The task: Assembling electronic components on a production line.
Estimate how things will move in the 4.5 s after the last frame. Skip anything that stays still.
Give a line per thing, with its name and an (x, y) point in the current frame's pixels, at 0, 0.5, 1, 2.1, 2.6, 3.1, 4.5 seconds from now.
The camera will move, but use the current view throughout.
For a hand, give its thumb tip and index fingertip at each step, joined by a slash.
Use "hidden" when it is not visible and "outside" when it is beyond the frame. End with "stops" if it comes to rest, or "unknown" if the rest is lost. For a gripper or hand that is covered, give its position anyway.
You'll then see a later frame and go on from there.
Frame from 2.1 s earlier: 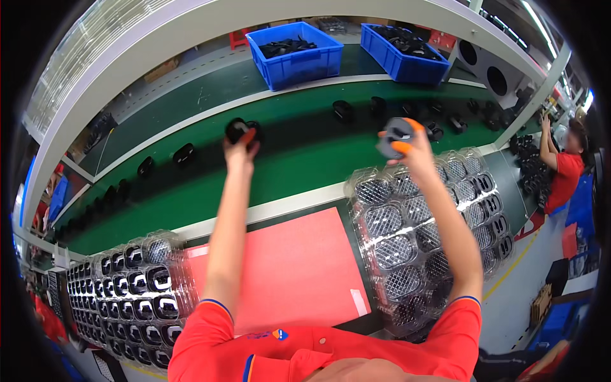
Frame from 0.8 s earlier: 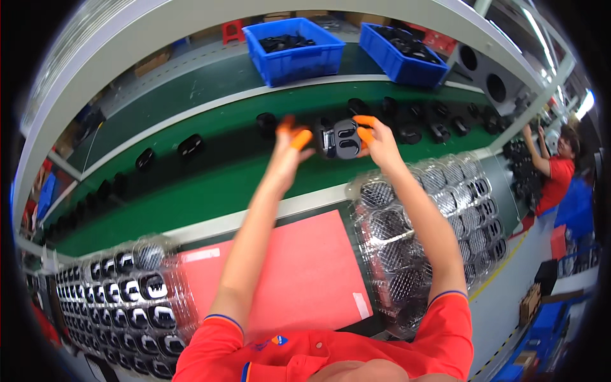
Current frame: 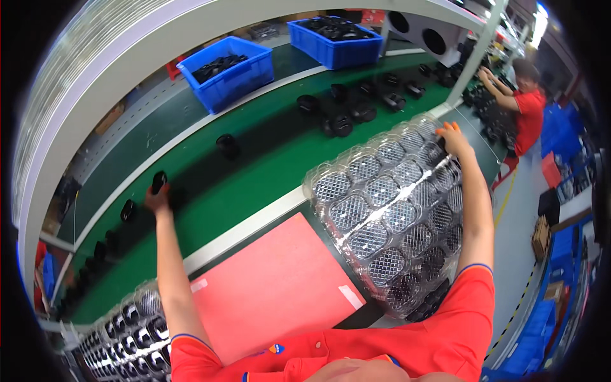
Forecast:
black earbud case lid: (158, 182) (202, 188) (195, 197) (206, 192) hidden hidden hidden
black earbud case insert: (443, 143) (328, 132) (247, 173) (256, 157) hidden hidden hidden
left hand: (164, 185)/(152, 183) (212, 176)/(215, 171) (243, 171)/(223, 164) (230, 163)/(223, 156) (225, 163)/(215, 161) (226, 169)/(223, 167) (225, 172)/(226, 170)
right hand: (450, 144)/(440, 130) (323, 131)/(329, 113) (246, 167)/(242, 149) (263, 142)/(260, 133) (322, 101)/(323, 91) (383, 114)/(380, 108) (384, 118)/(387, 117)

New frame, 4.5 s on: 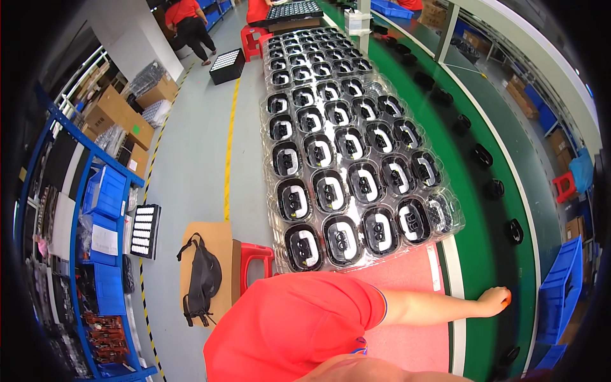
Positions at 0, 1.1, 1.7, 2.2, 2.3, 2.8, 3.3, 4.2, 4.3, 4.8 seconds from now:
black earbud case lid: (515, 231) (515, 231) (521, 259) (517, 307) (502, 332) (484, 375) (485, 374) (496, 269) stops
black earbud case insert: hidden hidden hidden outside outside (478, 380) (479, 379) (497, 283) stops
left hand: (503, 303)/(504, 303) (506, 258)/(512, 247) (509, 264)/(521, 241) (514, 301)/(517, 298) (505, 325)/(507, 322) (475, 372)/(494, 359) (467, 379)/(498, 364) (501, 249)/(505, 243) (500, 247)/(503, 238) (494, 216)/(498, 201)

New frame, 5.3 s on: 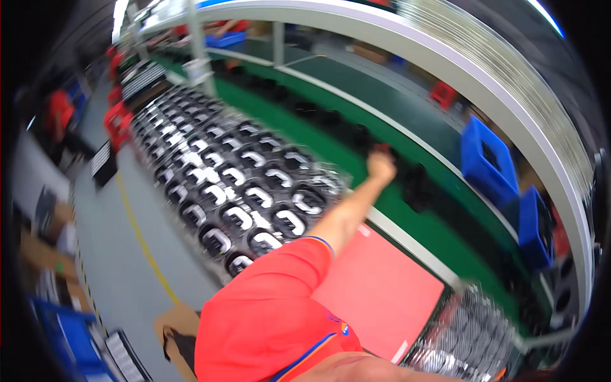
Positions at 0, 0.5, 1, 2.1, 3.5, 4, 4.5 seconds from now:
black earbud case lid: (386, 152) (419, 191) (437, 221) (452, 237) (409, 186) stops
black earbud case insert: (494, 351) (488, 268) (456, 249) (457, 246) (418, 193) stops
black earbud case lid: hidden (320, 113) (320, 113) (320, 113) hidden (350, 123) (374, 111)
left hand: (395, 161)/(388, 149) (431, 197)/(425, 184) (453, 217)/(452, 207) (454, 252)/(460, 227) (411, 94)/(408, 85) (349, 133)/(350, 118) (383, 129)/(375, 117)
right hand: (505, 373)/(510, 380) (509, 277)/(497, 258) (470, 257)/(467, 241) (467, 252)/(472, 241) outside outside outside

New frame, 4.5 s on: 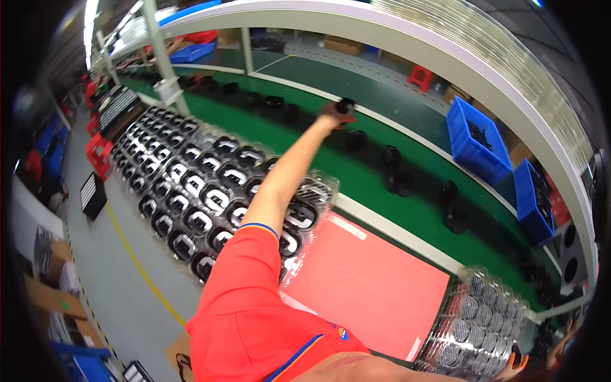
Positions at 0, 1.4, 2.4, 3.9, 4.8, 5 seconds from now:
black earbud case lid: (345, 107) (406, 197) (376, 173) (381, 190) stops
black earbud case insert: (516, 356) (410, 206) (390, 187) (392, 198) stops
clear plastic tray: (477, 329) (477, 329) (477, 329) (510, 32) (468, 24) (468, 24)
left hand: (356, 124)/(347, 113) (415, 216)/(418, 190) (369, 158)/(372, 156) (324, 111)/(327, 112) (326, 113)/(329, 111) (319, 111)/(321, 109)
right hand: (512, 359)/(524, 360) (420, 208)/(428, 199) (480, 243)/(482, 236) (589, 201)/(590, 166) (555, 91)/(555, 77) (556, 95)/(557, 76)

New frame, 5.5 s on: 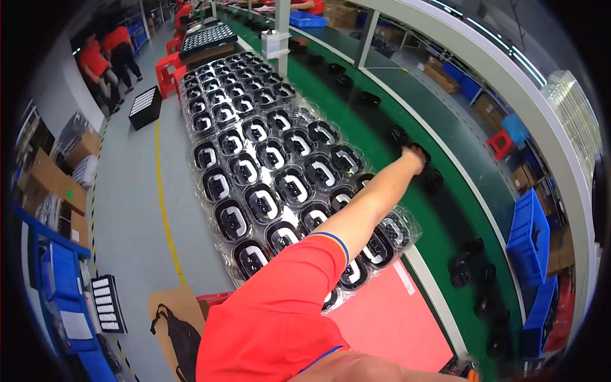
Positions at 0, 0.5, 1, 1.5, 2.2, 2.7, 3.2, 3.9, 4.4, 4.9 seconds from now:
black earbud case lid: (421, 154) (427, 162) (424, 162) (427, 147) (462, 245) (473, 256) (463, 241) (457, 254) (473, 274) (473, 274)
black earbud case insert: hidden hidden hidden (481, 280) (472, 273) (473, 266) (467, 257) (461, 265) (475, 283) (475, 283)
left hand: (416, 168)/(421, 156) (419, 176)/(423, 171) (420, 181)/(419, 171) (439, 142)/(431, 132) (465, 241)/(463, 235) (461, 263)/(474, 240) (464, 223)/(465, 224) (455, 233)/(461, 224) (456, 251)/(455, 241) (447, 267)/(442, 260)
right hand: outside/(475, 369) (464, 377)/(481, 368) (485, 342)/(499, 336) (494, 286)/(493, 277) (471, 273)/(473, 263) (465, 264)/(474, 254) (461, 260)/(469, 252) (454, 269)/(461, 262) (494, 341)/(502, 331) outside/(467, 374)

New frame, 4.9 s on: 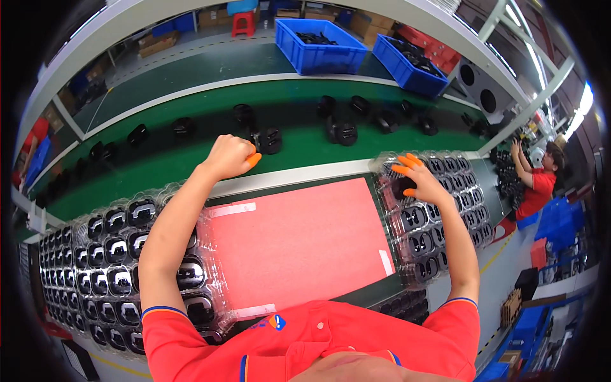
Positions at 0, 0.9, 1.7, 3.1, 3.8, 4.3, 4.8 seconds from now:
black earbud case lid: (137, 135) (137, 135) (155, 142) (230, 142) (239, 140) (239, 141) (235, 131)
black earbud case insert: (405, 188) (268, 130) (255, 137) (248, 138) (248, 141) stops
left hand: (252, 157)/(242, 160) (190, 124)/(182, 127) (168, 146)/(158, 134) (236, 147)/(231, 123) (246, 154)/(243, 121) (248, 153)/(239, 123) (233, 131)/(234, 121)
right hand: (410, 192)/(399, 168) (260, 138)/(266, 129) (245, 148)/(252, 137) (255, 139)/(252, 126) (252, 143)/(249, 133) (252, 143)/(249, 135) (257, 135)/(253, 129)

